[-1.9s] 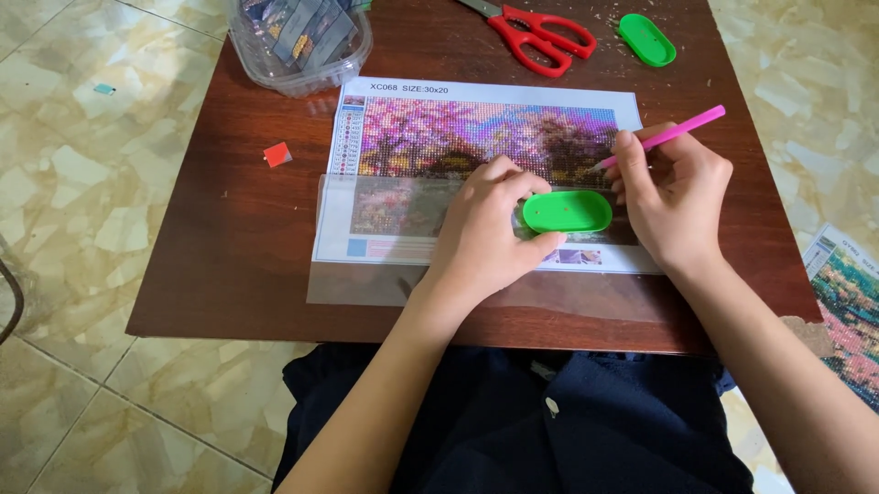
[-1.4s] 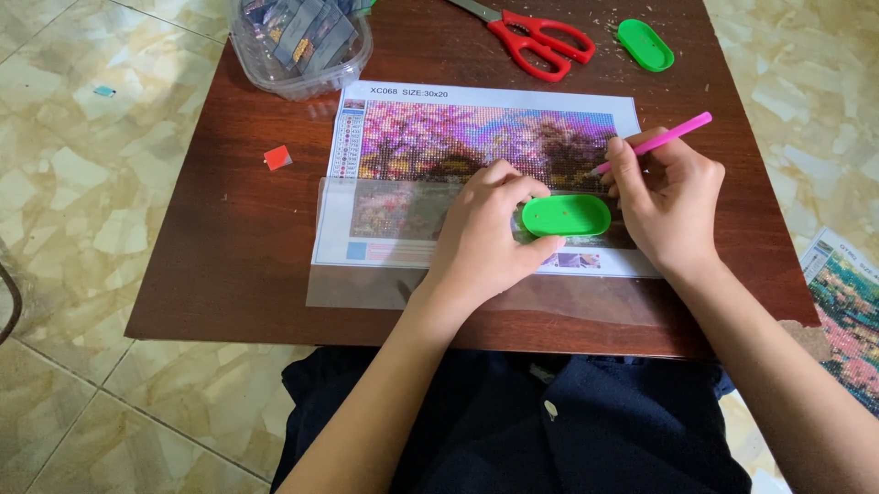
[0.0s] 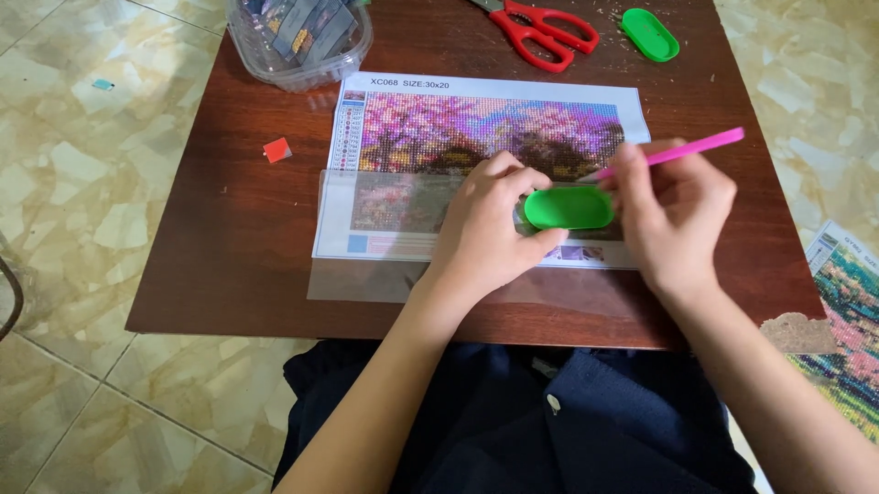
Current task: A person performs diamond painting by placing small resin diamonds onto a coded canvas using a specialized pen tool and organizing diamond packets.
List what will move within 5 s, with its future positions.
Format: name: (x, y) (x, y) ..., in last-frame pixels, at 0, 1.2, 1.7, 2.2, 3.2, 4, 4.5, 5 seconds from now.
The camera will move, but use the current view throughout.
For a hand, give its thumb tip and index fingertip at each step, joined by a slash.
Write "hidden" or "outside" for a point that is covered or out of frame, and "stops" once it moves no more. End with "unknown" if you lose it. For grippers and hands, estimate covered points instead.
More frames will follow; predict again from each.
pink diamond painting pen: (665, 155) (649, 141) (649, 170) (640, 174) (665, 152) (636, 158) (661, 138) (647, 130)
right hand: (626, 152)/(617, 168) (611, 141)/(614, 155) (611, 171)/(605, 186) (604, 174)/(600, 186) (624, 147)/(616, 167) (599, 156)/(592, 171) (622, 138)/(621, 157) (611, 139)/(610, 147)

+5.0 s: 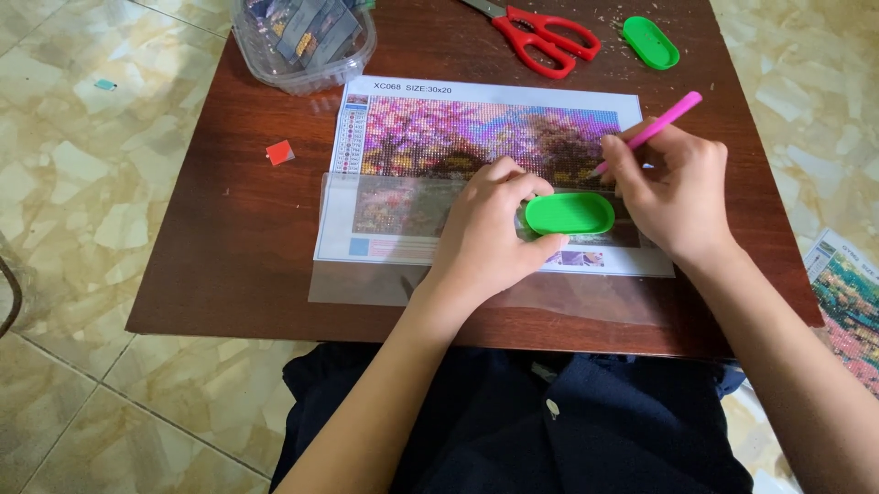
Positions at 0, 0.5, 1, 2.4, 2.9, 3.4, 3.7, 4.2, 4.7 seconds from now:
pink diamond painting pen: (647, 134) (673, 206) (634, 210) (717, 201) (709, 202) (689, 200) (675, 209) (698, 147) (704, 136)
green oval tray: (570, 214) (583, 238) (589, 241) (592, 156) stops
small packet of amber diamonds: (313, 34) (313, 34) (313, 34) (313, 34) (313, 21) outside outside (622, 89) (623, 117)
clear plastic cover film strip: (490, 243) (490, 243) (490, 243) (490, 243) (491, 222) (481, 179) (487, 213) (478, 227) (478, 227)
left hand: (559, 236)/(549, 201) (569, 259)/(554, 230) (563, 265)/(557, 228) (568, 233)/(526, 178) (322, 52)/(294, 41) outside/(278, 8) outside (606, 104)/(589, 97) (577, 134)/(574, 122)
right hand: (612, 144)/(610, 151) (643, 180)/(632, 163) (607, 197)/(588, 191) (667, 183)/(671, 178) (662, 192)/(669, 190) (616, 210)/(646, 181) (596, 250)/(639, 187) (619, 116)/(662, 133) (623, 133)/(683, 127)

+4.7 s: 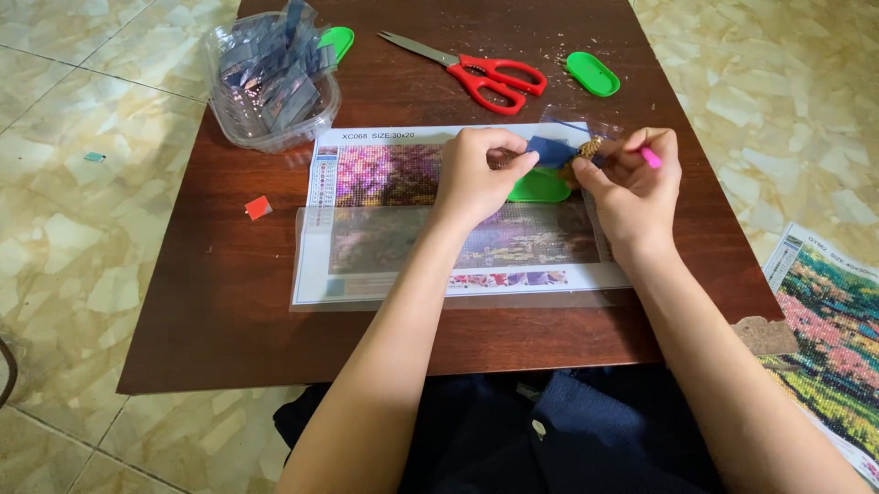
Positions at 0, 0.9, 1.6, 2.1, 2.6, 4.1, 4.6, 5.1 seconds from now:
small packet of amber diamonds: (570, 143) (565, 151) (566, 152) (565, 153) (564, 151) (567, 153) (577, 130) (277, 62)
left hand: (532, 161)/(528, 151) (528, 166)/(520, 162) (532, 169)/(524, 165) (533, 169)/(523, 165) (534, 168)/(524, 165) (533, 170)/(524, 169) (539, 145)/(533, 144) (245, 36)/(247, 52)
right hand: (574, 157)/(625, 147) (555, 169)/(619, 148) (555, 170)/(618, 149) (556, 170)/(619, 151) (560, 167)/(620, 151) (563, 169)/(621, 156) (563, 163)/(625, 159) (576, 171)/(625, 163)

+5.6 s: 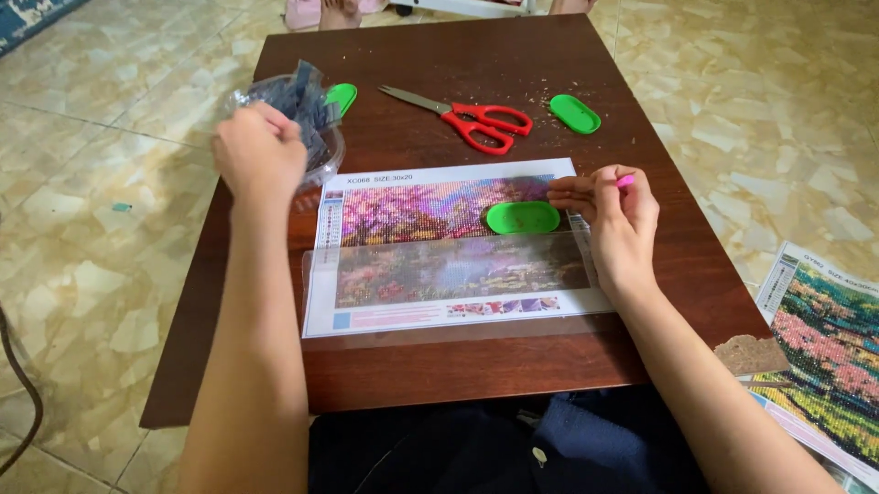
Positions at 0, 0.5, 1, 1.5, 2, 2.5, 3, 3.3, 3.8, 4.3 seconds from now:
pink diamond painting pen: (615, 184) (620, 181) (587, 183) (622, 173) (607, 177) (587, 183) (587, 183) (549, 178) (518, 192) (589, 182)
green oval tray: (522, 217) (522, 217) (522, 208) (525, 203) (481, 196) (481, 203) stops
small packet of amber diamonds: (305, 140) (276, 140) stops
left hand: (288, 134)/(288, 134) (388, 183)/(397, 161) (508, 219)/(507, 198) (514, 216)/(507, 184) (483, 216)/(462, 185) (480, 224)/(464, 191) (480, 226)/(465, 192) (480, 228)/(469, 192) stops
right hand: (612, 168)/(597, 173) (612, 163)/(574, 177) (570, 173)/(562, 194) (607, 156)/(588, 181) (586, 167)/(572, 188) (567, 172)/(560, 195) (568, 173)/(561, 197) (526, 172)/(518, 195) (494, 186)/(495, 202) (568, 172)/(557, 191)

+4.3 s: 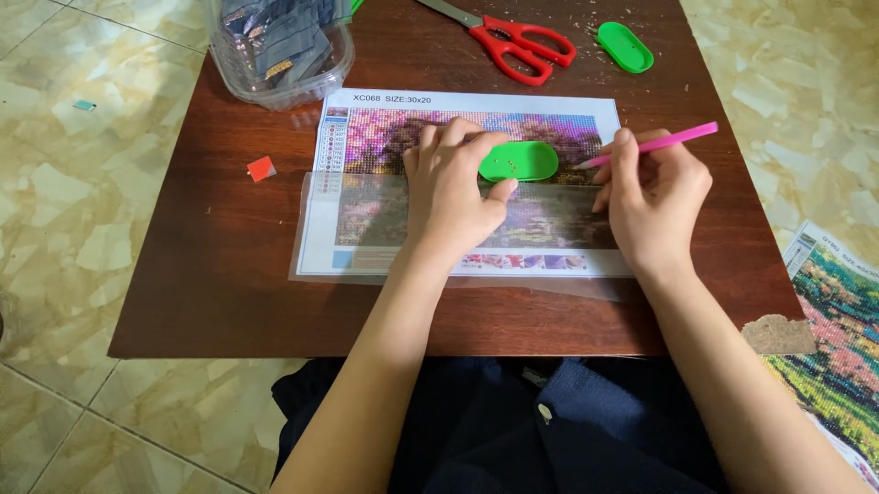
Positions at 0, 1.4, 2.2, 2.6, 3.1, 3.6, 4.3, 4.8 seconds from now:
pink diamond painting pen: (646, 147) (569, 128) (581, 129) (578, 132) (578, 131) (654, 152) (637, 153) (626, 123)
right hand: (624, 132)/(605, 153) (553, 115)/(539, 140) (563, 115)/(551, 139) (557, 120)/(543, 145) (562, 119)/(546, 143) (627, 139)/(616, 166) (620, 138)/(604, 160) (602, 109)/(581, 132)

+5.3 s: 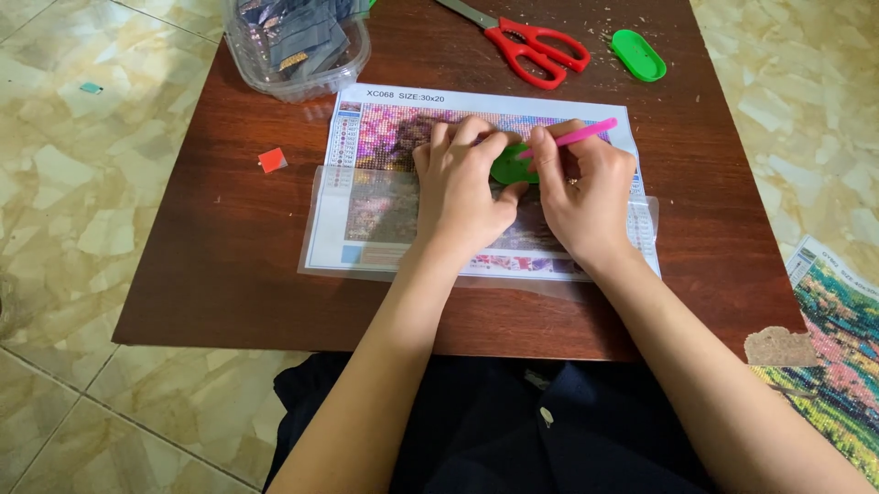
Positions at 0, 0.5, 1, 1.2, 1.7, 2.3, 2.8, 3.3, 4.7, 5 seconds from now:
pink diamond painting pen: (566, 140) (651, 141) (664, 161) (661, 161) (702, 175) (658, 220) (661, 222) (562, 240) (745, 204) (744, 205)
green oval tray: (526, 163) (530, 163) (530, 162) (531, 162) (528, 160) (525, 149) (436, 130) (440, 157) (434, 155) (511, 164)
clear plastic cover film strip: (479, 232) (479, 232) (479, 232) (479, 232) (479, 232) (479, 232) (484, 236) (483, 213) (490, 205) (484, 209)
left hand: (522, 189)/(516, 146) (522, 190)/(518, 146) (518, 184)/(518, 145) (518, 185)/(518, 145) (520, 182)/(513, 143) (520, 176)/(510, 133) (442, 161)/(422, 119) (437, 190)/(425, 143) (434, 184)/(417, 142) (514, 180)/(491, 143)
right hand: (542, 125)/(533, 144) (617, 128)/(596, 148) (635, 150)/(625, 174) (632, 152)/(622, 175) (680, 152)/(652, 166) (624, 223)/(627, 208) (616, 229)/(628, 216) (517, 258)/(549, 184) (739, 177)/(710, 185) (731, 173)/(711, 180)

